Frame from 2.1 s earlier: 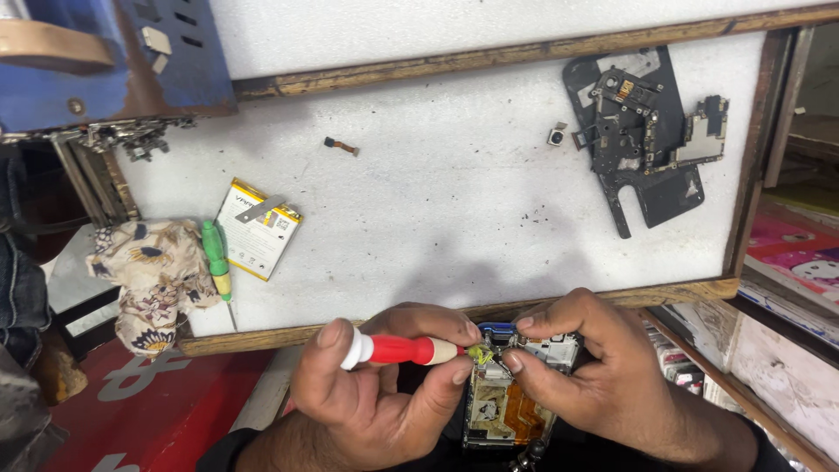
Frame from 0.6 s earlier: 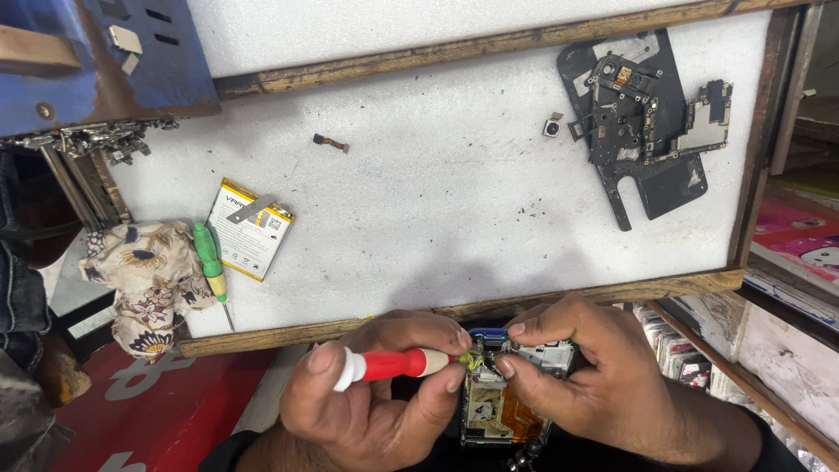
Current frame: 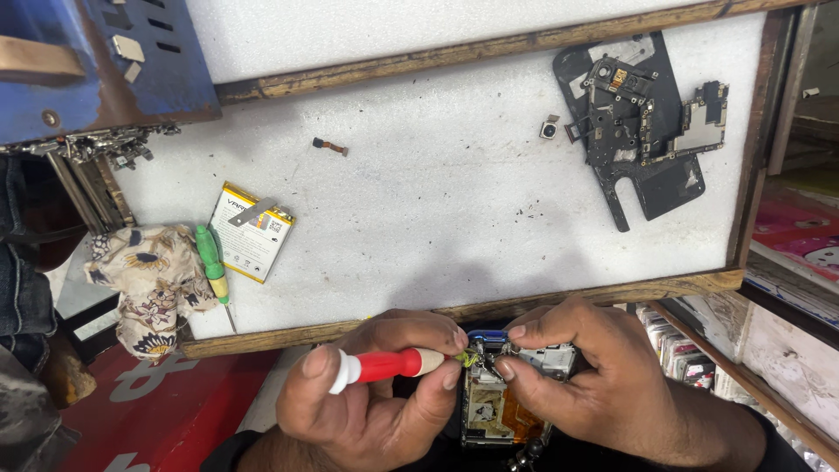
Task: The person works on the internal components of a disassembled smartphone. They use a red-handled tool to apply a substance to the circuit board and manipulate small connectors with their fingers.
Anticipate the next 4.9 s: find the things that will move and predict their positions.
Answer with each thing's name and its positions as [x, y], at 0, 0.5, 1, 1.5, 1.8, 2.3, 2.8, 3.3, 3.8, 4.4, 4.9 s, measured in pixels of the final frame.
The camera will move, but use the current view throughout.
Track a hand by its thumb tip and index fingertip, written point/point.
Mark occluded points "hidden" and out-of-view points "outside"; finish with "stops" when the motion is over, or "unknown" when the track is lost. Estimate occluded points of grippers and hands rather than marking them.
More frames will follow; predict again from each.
red-handled screwdriver: [399, 363] [394, 351] [387, 350] [388, 351] [380, 348] [389, 347] [379, 343] [377, 341] [381, 346] [384, 327] [379, 315]
left hand: [450, 371]/[329, 353] [446, 368]/[326, 334] [442, 368]/[324, 325] [441, 369]/[329, 328] [435, 368]/[319, 317] [445, 367]/[323, 317] [434, 360]/[314, 310] [431, 361]/[313, 307] [437, 360]/[319, 321] [431, 348]/[322, 286] [430, 340]/[321, 275]
right hand: [506, 370]/[531, 338] [505, 370]/[530, 337] [499, 369]/[525, 336] [499, 371]/[523, 337] [499, 371]/[523, 339] [501, 369]/[525, 338] [494, 366]/[519, 333] [491, 365]/[514, 334] [493, 367]/[517, 334] [495, 362]/[520, 330] [494, 359]/[517, 326]

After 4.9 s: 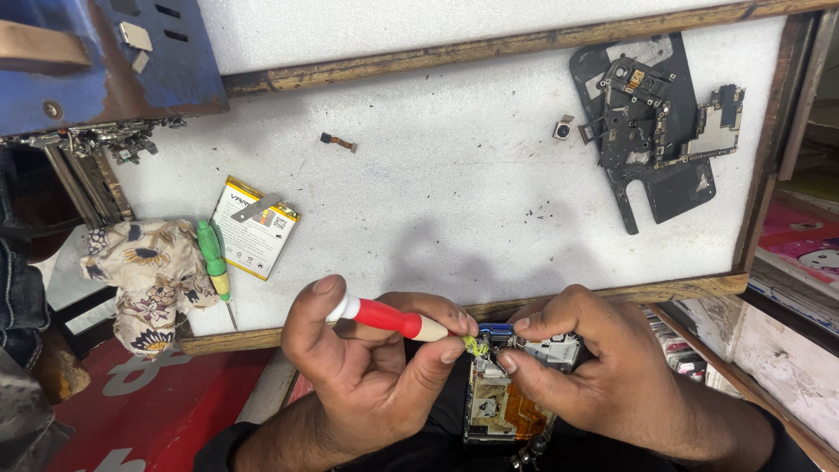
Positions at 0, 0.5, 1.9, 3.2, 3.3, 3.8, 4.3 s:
red-handled screwdriver: [401, 323] [395, 337] [399, 382] outside outside outside [403, 466]
opened smartphone chassis with orange flex cable: [514, 384] [517, 392] [511, 391] [538, 448] [547, 457] outside outside
left hand: [450, 347]/[345, 281] [445, 360]/[330, 298] [468, 389]/[317, 377] outside outside outside [432, 466]/[333, 431]
right hand: [509, 364]/[533, 332] [510, 371]/[541, 342] [517, 364]/[535, 331] [519, 396]/[530, 363] [519, 403]/[529, 370] [531, 453]/[541, 417] [513, 444]/[519, 412]

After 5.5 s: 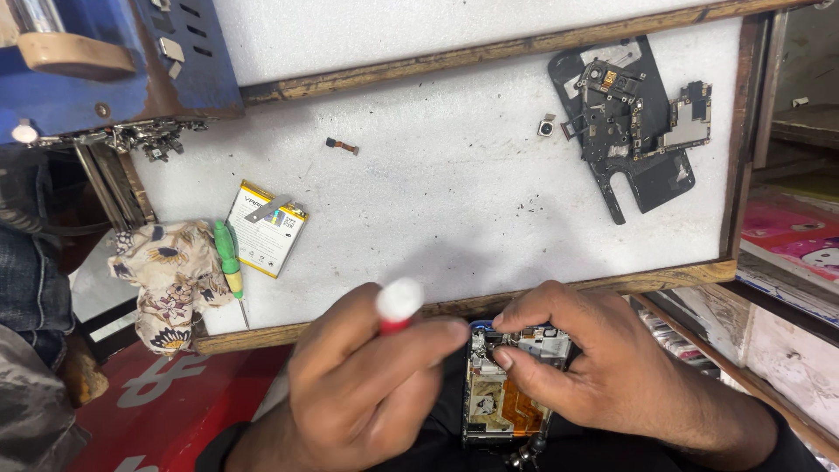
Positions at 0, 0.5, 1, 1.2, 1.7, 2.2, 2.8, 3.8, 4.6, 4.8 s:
red-handled screwdriver: [396, 315] [456, 275] [472, 274] [450, 257] [400, 296] [394, 300] [380, 291] [368, 322] [358, 358] [357, 364]
opened smartphone chassis with orange flex cable: [510, 383] [505, 381] [509, 382] [512, 379] [505, 371] [498, 365] [495, 364] [492, 371] [488, 367] [488, 360]
left hand: [450, 342]/[452, 315] [472, 355]/[462, 310] [492, 353]/[475, 304] [463, 321]/[479, 280] [443, 325]/[359, 243] [434, 328]/[355, 252] [422, 320]/[342, 250] [408, 342]/[305, 301] [421, 371]/[306, 368] [406, 355]/[294, 350]
right hand: [504, 359]/[509, 324] [505, 351]/[501, 319] [514, 346]/[499, 312] [520, 348]/[506, 309] [501, 347]/[498, 317] [492, 346]/[497, 315] [494, 340]/[491, 309] [490, 351]/[487, 318] [484, 340]/[490, 322] [489, 334]/[489, 319]

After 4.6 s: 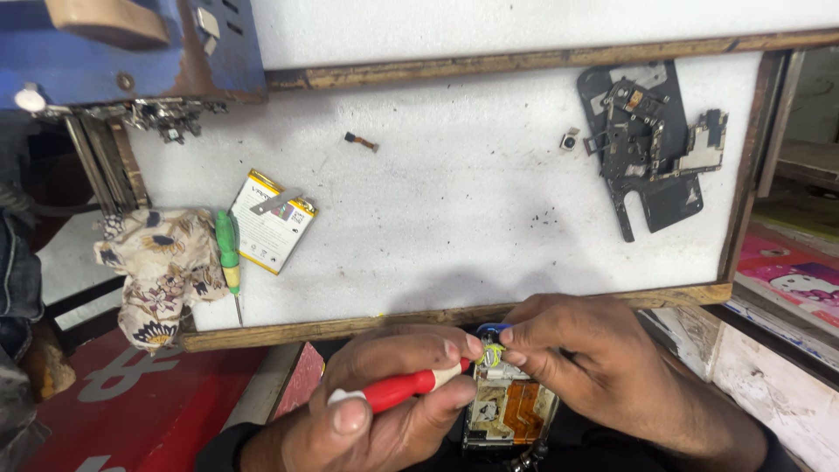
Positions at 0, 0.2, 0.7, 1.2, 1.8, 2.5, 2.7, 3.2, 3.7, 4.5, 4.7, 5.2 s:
red-handled screwdriver: [409, 384] [405, 390] [504, 367] [511, 326] [462, 288] [405, 335] [430, 322] [408, 187] [458, 208] [382, 307] [382, 308] [423, 462]
opened smartphone chassis with orange flex cable: [514, 389] [514, 383] [518, 381] [522, 357] [524, 347] [521, 353] [521, 351] [534, 350] [612, 438] outside outside outside
left hand: [461, 397]/[374, 400] [445, 378]/[354, 378] [498, 349]/[517, 317] [489, 303]/[497, 277] [471, 292]/[496, 262] [438, 360]/[402, 302] [468, 353]/[435, 297] [436, 198]/[431, 170] [470, 226]/[473, 199] [409, 319]/[342, 262] [410, 320]/[349, 262] outside/[348, 394]
right hand: [511, 362]/[516, 343] [515, 356]/[516, 340] [516, 338]/[511, 327] [512, 305]/[497, 296] [518, 296]/[498, 290] [520, 324]/[517, 288] [515, 320]/[512, 284] [542, 312]/[545, 278] [643, 385]/[665, 360] outside outside outside/[598, 443]

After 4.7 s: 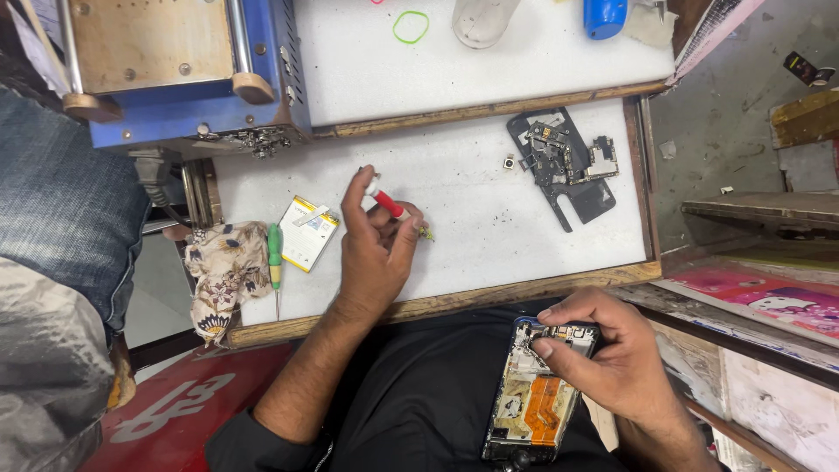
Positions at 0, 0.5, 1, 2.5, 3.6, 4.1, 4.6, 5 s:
red-handled screwdriver: [392, 207] [416, 212] [449, 180] [428, 188] [418, 191] [414, 184] [413, 187] [397, 187]
opened smartphone chassis with orange flex cable: [537, 391] [544, 325] [545, 272] [508, 265] [502, 263] [498, 259] [497, 260] [492, 261]
left hand: [411, 219]/[370, 171] [436, 238]/[374, 168] [466, 215]/[409, 138] [446, 221]/[393, 150] [436, 221]/[384, 156] [435, 214]/[380, 147] [435, 215]/[378, 155] [422, 214]/[359, 152]
right hand: [543, 347]/[549, 323] [539, 294]/[542, 269] [535, 254]/[537, 232] [497, 250]/[496, 230] [491, 251]/[490, 232] [487, 246]/[488, 227] stops

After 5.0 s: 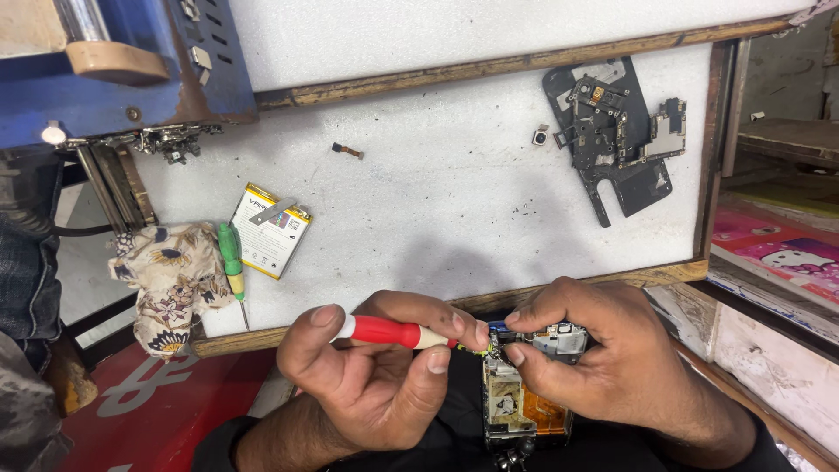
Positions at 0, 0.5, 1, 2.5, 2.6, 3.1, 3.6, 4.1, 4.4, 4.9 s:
red-handled screwdriver: [402, 334] [407, 338] [407, 330] [404, 316] [404, 316] [412, 322] [446, 398] [477, 417] [443, 388] [444, 391]
opened smartphone chassis with orange flex cable: [527, 383] [520, 381] [518, 377] [516, 368] [516, 368] [516, 364] [514, 365] [521, 372] [535, 378] [538, 373]
left hand: [437, 350]/[341, 307] [443, 354]/[355, 323] [440, 346]/[354, 312] [437, 337]/[352, 292] [440, 336]/[353, 292] [454, 339]/[376, 311] [492, 371]/[471, 350] [513, 396]/[485, 372] [493, 383]/[462, 357] [496, 384]/[467, 354]
right hand: [514, 355]/[525, 326] [508, 353]/[517, 324] [509, 352]/[516, 319] [506, 343]/[511, 316] [507, 342]/[511, 317] [507, 340]/[511, 312] [502, 339]/[498, 311] [503, 345]/[494, 315] [513, 354]/[507, 321] [515, 348]/[509, 317]

